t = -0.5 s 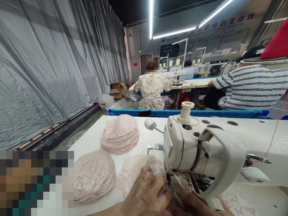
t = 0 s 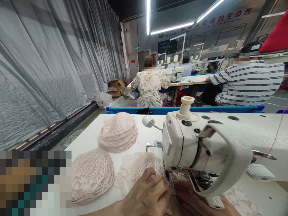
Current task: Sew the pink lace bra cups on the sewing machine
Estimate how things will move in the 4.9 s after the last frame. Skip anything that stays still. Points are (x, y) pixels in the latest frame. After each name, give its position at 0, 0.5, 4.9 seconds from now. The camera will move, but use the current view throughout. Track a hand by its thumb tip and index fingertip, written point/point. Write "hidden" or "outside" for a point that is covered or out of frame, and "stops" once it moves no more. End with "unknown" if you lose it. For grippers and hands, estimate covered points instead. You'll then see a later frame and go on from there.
left hand: (179, 212)/(168, 191) (176, 209)/(170, 190) (176, 203)/(170, 194)

